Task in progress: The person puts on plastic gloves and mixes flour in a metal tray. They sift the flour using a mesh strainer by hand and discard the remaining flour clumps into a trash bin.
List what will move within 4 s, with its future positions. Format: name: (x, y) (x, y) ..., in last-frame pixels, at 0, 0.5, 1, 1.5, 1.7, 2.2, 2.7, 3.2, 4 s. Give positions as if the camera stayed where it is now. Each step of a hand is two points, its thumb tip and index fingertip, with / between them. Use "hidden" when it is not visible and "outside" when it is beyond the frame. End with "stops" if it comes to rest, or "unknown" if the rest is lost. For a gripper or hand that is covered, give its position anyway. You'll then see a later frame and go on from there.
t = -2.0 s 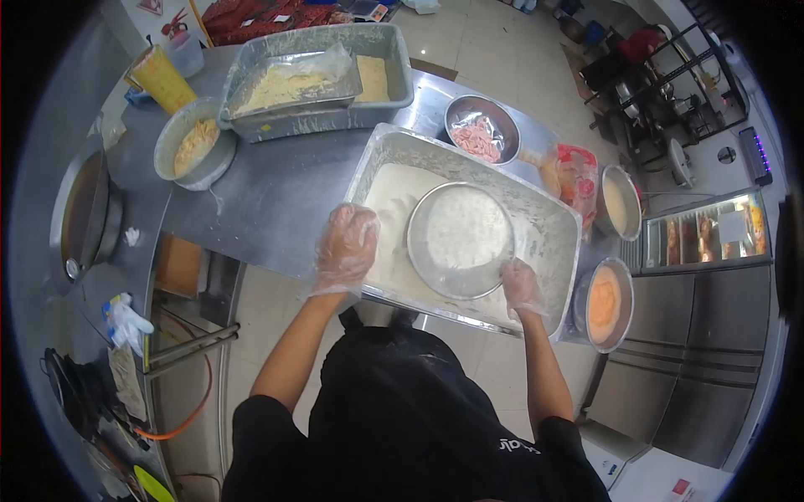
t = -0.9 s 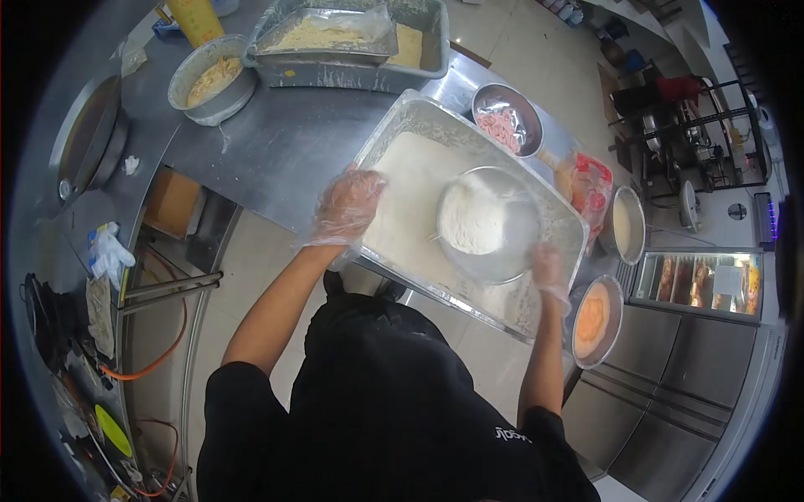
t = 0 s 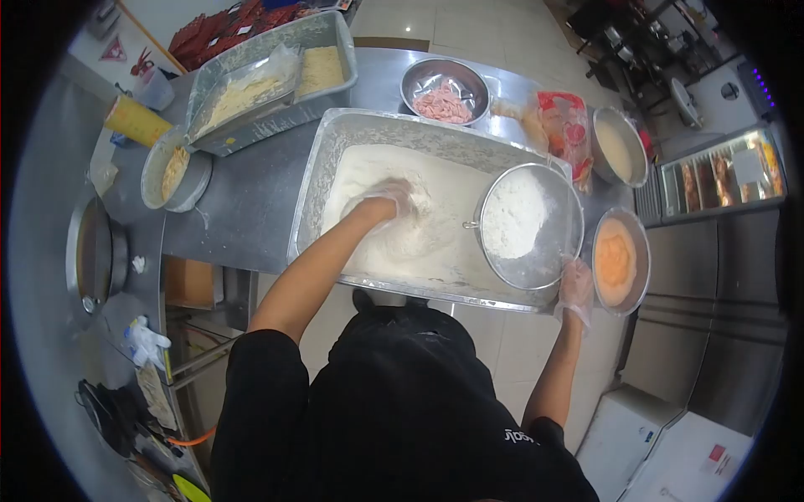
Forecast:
left hand: (414, 215)/(412, 192) (400, 243)/(407, 203) (430, 221)/(423, 197) (400, 238)/(404, 202) (395, 249)/(383, 221) (417, 226)/(410, 199) (429, 238)/(425, 222) (418, 212)/(428, 193) (433, 185)/(445, 175)

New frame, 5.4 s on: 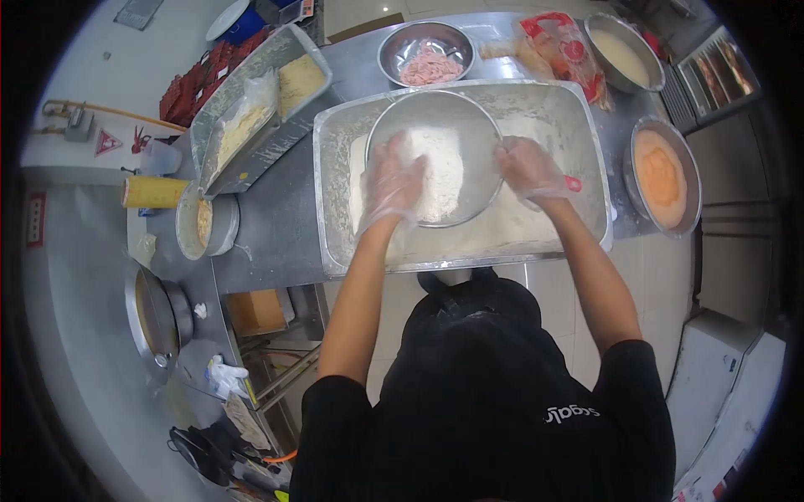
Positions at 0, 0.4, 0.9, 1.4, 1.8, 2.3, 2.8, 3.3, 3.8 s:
round metal mesh strainer: (435, 159) (419, 176) (422, 158) (414, 178) (425, 169) (413, 174) (417, 164) (405, 167) (412, 161)
left hand: (418, 158)/(402, 136) (426, 170)/(421, 153) (415, 157)/(401, 137) (433, 171)/(422, 150) (416, 164)/(410, 141) (428, 166)/(414, 136) (462, 182)/(451, 151) (419, 161)/(402, 131) (436, 165)/(427, 133)
right hand: (495, 150)/(499, 158) (480, 173)/(485, 184) (482, 157)/(485, 166) (474, 172)/(480, 184) (484, 163)/(488, 175) (473, 173)/(479, 186) (476, 166)/(480, 174) (465, 166)/(467, 179) (471, 163)/(478, 174)

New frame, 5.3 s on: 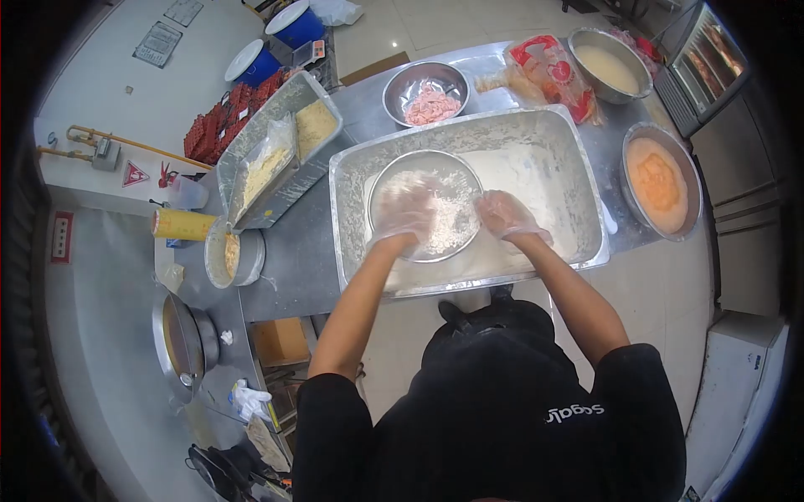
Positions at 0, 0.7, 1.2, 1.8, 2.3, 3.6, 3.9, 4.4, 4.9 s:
round metal mesh strainer: (426, 206) (425, 200) (423, 193) (433, 204) (445, 172) (618, 180) (715, 169) (742, 241) (727, 150)
left hand: (432, 209)/(429, 180) (444, 214)/(439, 191) (451, 193)/(433, 167) (446, 217)/(441, 186) (426, 183)/(425, 164) (503, 147)/(493, 143) (476, 195)/(464, 191) (631, 69)/(623, 71) (669, 65)/(662, 63)
right hand: (476, 201)/(482, 208) (478, 198)/(483, 206) (477, 197)/(483, 202) (485, 208)/(490, 210) (498, 189)/(505, 192) (663, 192)/(656, 193) (738, 200)/(733, 203) (747, 264)/(744, 271) (737, 168)/(736, 175)

